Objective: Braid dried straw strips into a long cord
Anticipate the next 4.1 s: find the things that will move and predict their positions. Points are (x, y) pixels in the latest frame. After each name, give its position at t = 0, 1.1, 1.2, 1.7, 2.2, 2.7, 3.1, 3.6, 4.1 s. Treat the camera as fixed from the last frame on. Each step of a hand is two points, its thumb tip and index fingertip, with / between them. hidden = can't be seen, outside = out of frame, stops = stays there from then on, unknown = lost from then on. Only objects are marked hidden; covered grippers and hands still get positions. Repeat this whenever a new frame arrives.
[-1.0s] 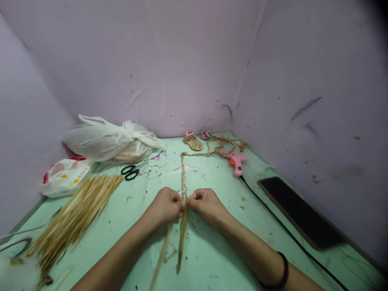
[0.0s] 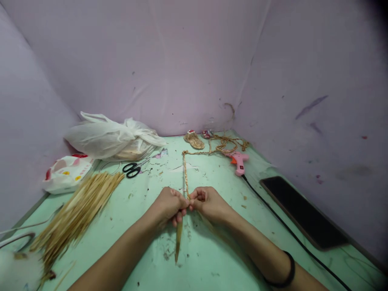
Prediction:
small woven straw sandal: (194, 141) (194, 141) (194, 141) (188, 140) (187, 141) (187, 141) (185, 140) (190, 140) (190, 140)
left hand: (188, 206)/(188, 210) (184, 209)/(182, 210) (185, 209)/(181, 211) (183, 212)/(184, 213) (185, 212)/(184, 213) (184, 212)/(185, 212) (183, 211)/(184, 211) (185, 207)/(183, 209) (189, 205)/(183, 208)
right hand: (191, 205)/(190, 205) (184, 209)/(187, 217) (194, 193)/(193, 199) (192, 139)/(195, 140) (195, 145)/(195, 145) (194, 144)/(193, 147) (197, 142)/(193, 143) (191, 195)/(187, 195) (190, 204)/(186, 205)

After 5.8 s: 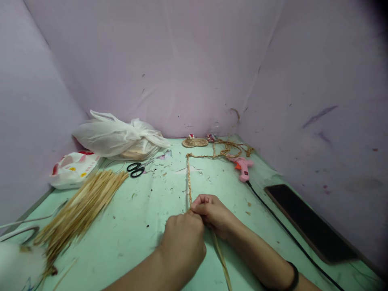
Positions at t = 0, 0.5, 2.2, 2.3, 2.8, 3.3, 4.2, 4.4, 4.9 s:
right hand: (194, 212)/(195, 210) (193, 211)/(194, 213) (191, 212)/(192, 214) (190, 210)/(194, 213) (194, 215)/(193, 215) (194, 231)/(191, 233) (194, 217)/(194, 219) stops

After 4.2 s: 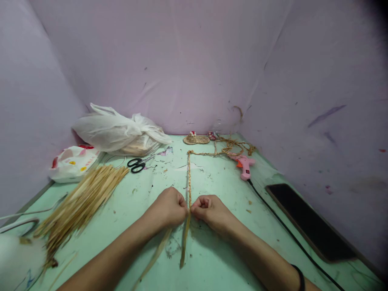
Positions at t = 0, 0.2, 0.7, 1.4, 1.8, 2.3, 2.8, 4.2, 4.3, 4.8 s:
left hand: (185, 215)/(184, 220) (190, 220)/(190, 226) (191, 204)/(192, 208) (192, 217)/(192, 220) (194, 216)/(193, 218) (187, 219)/(188, 227) (200, 237)/(196, 243) (193, 220)/(191, 223) (191, 221)/(191, 223) (191, 221)/(194, 222)
right hand: (195, 214)/(195, 215) (193, 214)/(194, 213) (194, 214)/(196, 214) (201, 215)/(202, 222) (199, 213)/(200, 219) (196, 216)/(197, 217) (194, 217)/(197, 217) (197, 211)/(198, 219) (194, 219)/(197, 225) (197, 216)/(197, 219)

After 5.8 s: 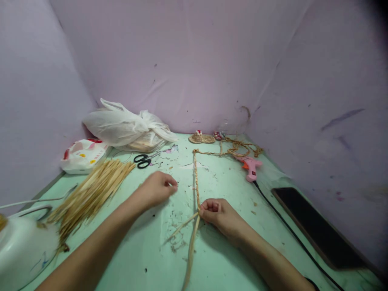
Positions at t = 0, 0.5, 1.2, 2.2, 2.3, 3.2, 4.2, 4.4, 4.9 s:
single dried straw strip: hidden hidden hidden (165, 238) (163, 237) (168, 243) (191, 251) stops
left hand: (176, 190)/(177, 190) (119, 166)/(119, 166) (118, 173)/(119, 173) (190, 219)/(187, 222) (186, 214)/(185, 217) (194, 215)/(191, 217) (204, 216)/(199, 220) (205, 216)/(194, 215) (208, 215)/(200, 221)

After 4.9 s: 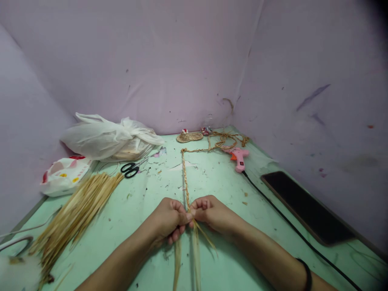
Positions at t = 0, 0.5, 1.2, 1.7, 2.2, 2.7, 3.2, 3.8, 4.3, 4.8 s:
left hand: (195, 216)/(188, 224) (189, 220)/(187, 222) (189, 219)/(185, 221) (189, 219)/(185, 222) (181, 222)/(180, 229) (191, 238)/(188, 247) (188, 224)/(185, 228) (186, 222)/(185, 228) (183, 225)/(184, 225) (182, 228)/(180, 237)
right hand: (192, 219)/(191, 221) (194, 219)/(193, 220) (195, 224)/(195, 231) (192, 211)/(192, 208) (192, 220)/(192, 222) (189, 222)/(190, 222) (193, 222)/(193, 224) (192, 229)/(192, 239) (185, 217)/(187, 216) (186, 222)/(190, 223)

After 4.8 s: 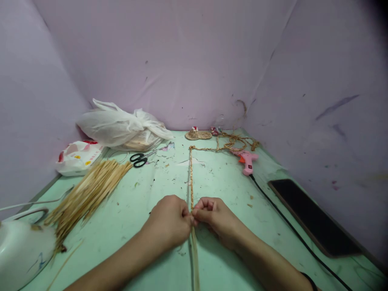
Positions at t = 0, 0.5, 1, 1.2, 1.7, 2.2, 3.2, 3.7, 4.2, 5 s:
left hand: (188, 219)/(185, 227) (192, 205)/(190, 210) (192, 219)/(191, 223) (190, 221)/(192, 226) (194, 220)/(193, 222) (186, 222)/(186, 229) (195, 220)/(192, 223) (191, 224)/(190, 228) (192, 224)/(189, 225) (182, 222)/(183, 225)
right hand: (193, 214)/(197, 215) (193, 214)/(196, 212) (196, 217)/(198, 219) (200, 221)/(203, 228) (197, 216)/(203, 231) (196, 220)/(197, 222) (189, 221)/(195, 218) (198, 225)/(200, 233) (200, 240)/(203, 247) (198, 144)/(197, 146)

